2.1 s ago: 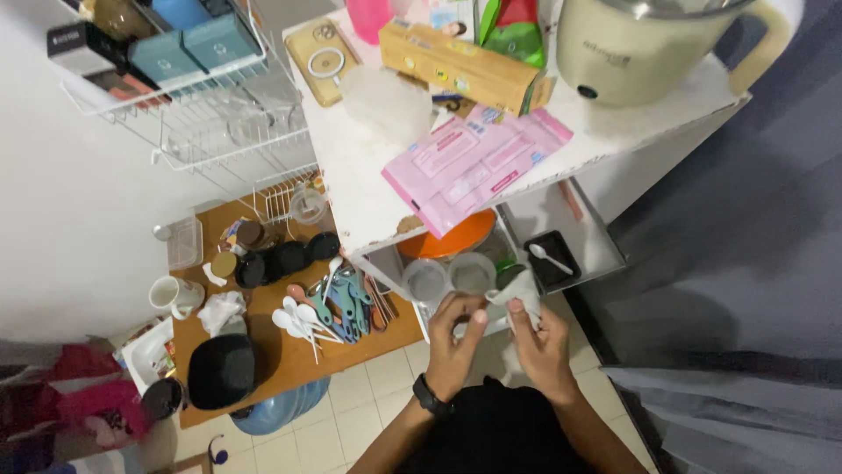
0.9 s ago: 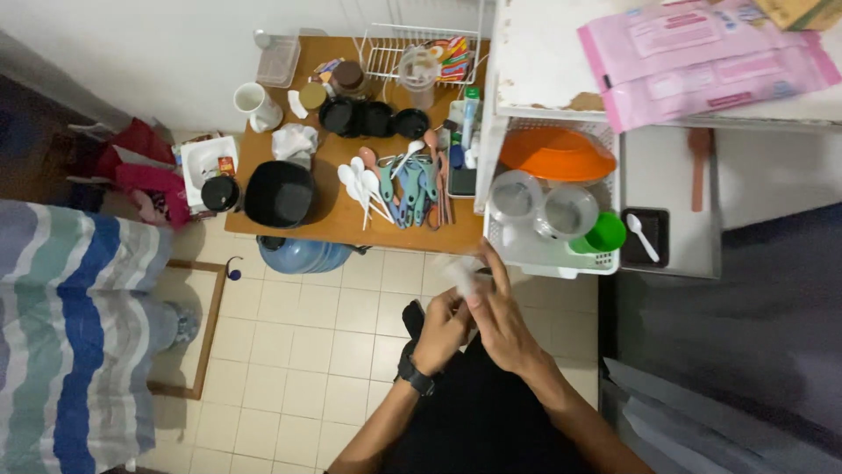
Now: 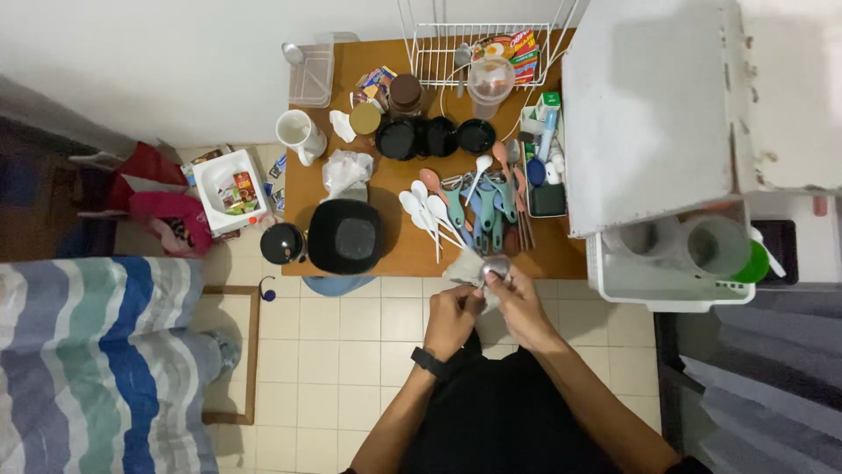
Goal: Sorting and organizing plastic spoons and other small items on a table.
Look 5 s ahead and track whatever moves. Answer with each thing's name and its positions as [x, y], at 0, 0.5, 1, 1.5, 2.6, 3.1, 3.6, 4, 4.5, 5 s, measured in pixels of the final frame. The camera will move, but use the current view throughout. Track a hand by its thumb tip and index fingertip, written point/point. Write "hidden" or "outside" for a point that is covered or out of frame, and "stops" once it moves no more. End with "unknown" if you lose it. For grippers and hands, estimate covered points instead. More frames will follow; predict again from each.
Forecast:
crumpled white wet wipe: [468, 271] [507, 192] [505, 183] stops
metal spoon: [491, 275] [465, 243] [496, 260] [704, 355] hidden [836, 223] [784, 200] [761, 212] [754, 215] [753, 215]
grey rectangular tray: [796, 244] [796, 244] [796, 244] [796, 244] outside [839, 236] outside outside outside outside
left hand: [475, 290]/[482, 299] [460, 256]/[471, 259] [502, 263]/[506, 256] [716, 366]/[705, 349] [762, 277]/[727, 278] [725, 287]/[718, 282] [752, 322]/[733, 309] [735, 347]/[722, 334] [739, 350]/[727, 339] [756, 347]/[744, 335]
right hand: [486, 274]/[481, 265] [495, 201]/[501, 182] [517, 298]/[523, 287] [695, 409]/[696, 397] outside/[837, 263] [835, 251]/[830, 243] [786, 230]/[788, 218] [762, 245]/[758, 247] [754, 243]/[755, 248] [748, 244]/[754, 247]

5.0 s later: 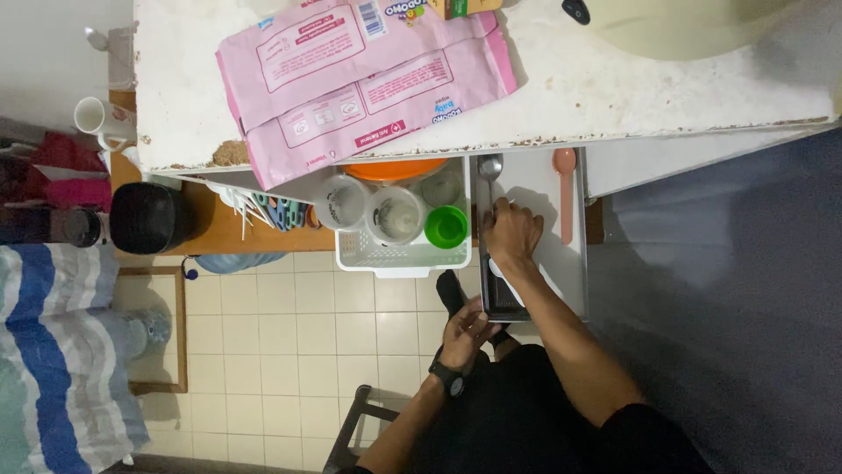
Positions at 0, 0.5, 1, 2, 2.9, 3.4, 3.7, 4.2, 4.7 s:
metal spoon: [491, 182] [487, 162] [487, 162] [487, 162] hidden hidden hidden hidden hidden
grey rectangular tray: [531, 232] [533, 227] [555, 198] [318, 256] hidden hidden hidden hidden hidden
white plastic spoon: [272, 147] [272, 147] [272, 147] [272, 147] [272, 147] [267, 146] [247, 151] [246, 165] [236, 162]
white plastic spoon: hidden hidden hidden hidden hidden hidden hidden [242, 162] [240, 141]
left hand: [487, 310]/[488, 299] [485, 296]/[487, 285] [487, 254]/[490, 247] [301, 365]/[304, 356] [223, 288]/[231, 280] [176, 260]/[186, 252] [182, 238]/[193, 232] [241, 192]/[251, 193] [240, 188]/[243, 188]
right hand: [491, 210]/[498, 213] [510, 239]/[508, 259] [590, 320]/[596, 354] [191, 407]/[211, 398] [241, 186]/[259, 193] [250, 176]/[264, 183] [231, 178]/[245, 189] [253, 198]/[261, 204] [244, 172]/[259, 176]

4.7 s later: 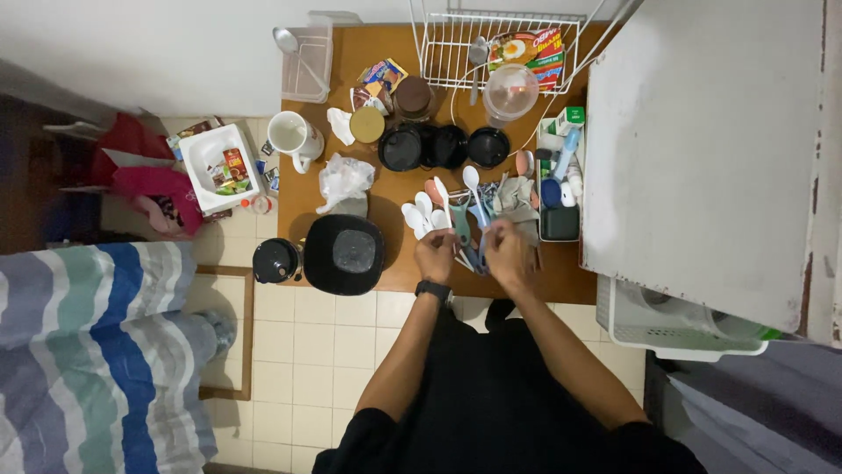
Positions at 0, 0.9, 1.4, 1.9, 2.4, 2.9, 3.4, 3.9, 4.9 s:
crumpled white wet wipe: [516, 200] [526, 201] [504, 262] [491, 232] [473, 239] [484, 249] [475, 278] [487, 302] [485, 251]
white plastic spoon: [445, 204] [482, 236] [484, 264] [474, 256] [472, 259] [492, 230] [441, 247] [412, 235] [486, 299]
long salmon-pink plastic spoon: [524, 165] [525, 172] [498, 175] stops
left hand: [452, 235]/[454, 234] [472, 276]/[467, 276] [473, 282]/[475, 274] [467, 273]/[469, 267] [474, 278]/[478, 271] [471, 276]/[469, 277] [437, 242]/[438, 248] [409, 236]/[413, 239] [489, 283]/[477, 277]
right hand: [487, 226]/[491, 228] [503, 226]/[509, 228] [491, 258]/[497, 252] [497, 236]/[494, 242] [497, 234]/[486, 254] [497, 242]/[485, 251] [485, 279]/[481, 274] [500, 299]/[503, 310] [495, 278]/[505, 234]

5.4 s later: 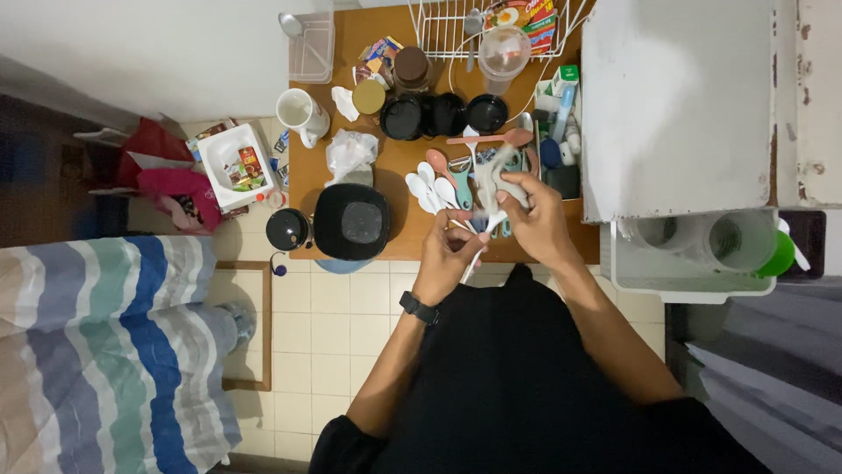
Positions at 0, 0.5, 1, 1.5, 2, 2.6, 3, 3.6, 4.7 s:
crumpled white wet wipe: [501, 183] [463, 196] [477, 183] [491, 197] [465, 219] [494, 174] [508, 180] [508, 180] hidden
grey rectangular tray: hidden hidden hidden hidden hidden hidden hidden outside [832, 235]
white plastic spoon: [484, 238] [481, 204] [482, 221] [476, 193] [442, 203] [424, 211] [514, 269] [833, 368] outside
left hand: [490, 237]/[473, 219] [486, 231]/[471, 219] [488, 234]/[483, 216] [479, 221]/[474, 205] [444, 196]/[443, 201] [420, 201]/[420, 207] [510, 262]/[509, 265] [771, 366]/[763, 353] [772, 278]/[749, 273]
right hand: [498, 192]/[497, 180] [491, 189]/[481, 196] [485, 202]/[482, 186] [485, 187]/[472, 202] [462, 225]/[467, 231] [492, 204]/[497, 185] [535, 300]/[536, 291] [824, 401]/[835, 399] outside

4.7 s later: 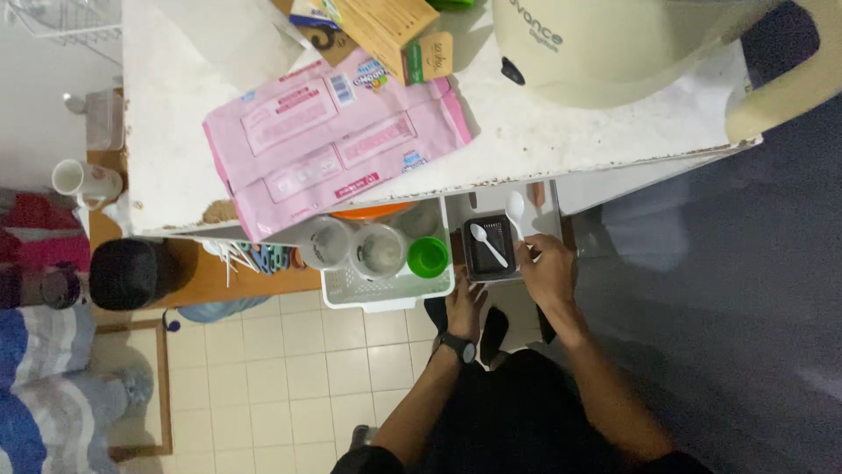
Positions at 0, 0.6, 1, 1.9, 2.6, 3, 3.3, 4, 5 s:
grey rectangular tray: [507, 230] [513, 229] [515, 244] [515, 258] [516, 262] [517, 263] [517, 264] [510, 235] [346, 264]
white plastic spoon: [517, 215] [514, 220] [498, 214] [491, 208] [489, 207] [490, 207] [489, 207] [484, 172] [484, 172]
left hand: [468, 274]/[471, 272] [475, 289]/[474, 278] [476, 320]/[476, 310] [479, 337]/[477, 328] [478, 340]/[476, 330] [478, 340]/[476, 329] [479, 339]/[476, 328] [472, 292]/[472, 284] [254, 387]/[259, 378]
right hand: [520, 245]/[526, 244] [517, 249]/[523, 247] [502, 238]/[508, 238] [496, 235]/[500, 239] [495, 234]/[497, 238] [496, 234]/[498, 239] [496, 234]/[498, 238] [508, 273]/[508, 277] [213, 368]/[213, 365]

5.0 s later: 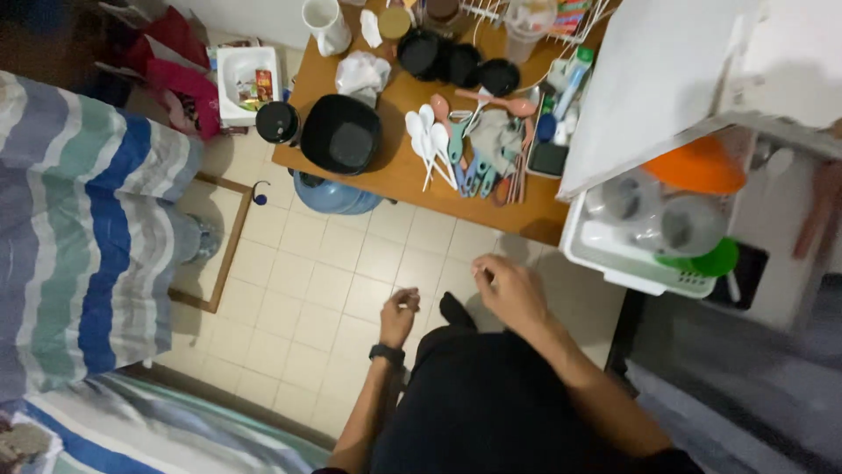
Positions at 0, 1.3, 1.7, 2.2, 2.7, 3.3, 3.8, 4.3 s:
crumpled white wet wipe: [496, 138] [496, 138] [496, 138] [497, 129] [490, 129] [466, 149] [472, 169] [474, 168]
white plastic spoon: [437, 145] [408, 115] [411, 128] [423, 144] [434, 157] [442, 102] [448, 117] [425, 109]
left hand: [418, 294]/[420, 288] [399, 194]/[405, 190] [419, 139]/[428, 153] [430, 163]/[430, 171] [434, 173]/[437, 182] [469, 117]/[459, 132] [466, 146]/[463, 143] [438, 131]/[435, 143]
right hand: [480, 267]/[476, 264] [432, 139]/[432, 143] [432, 169]/[431, 170] [474, 140]/[484, 129] [487, 125]/[492, 129] [478, 134]/[484, 142] [478, 124]/[479, 119] [486, 135]/[480, 150]

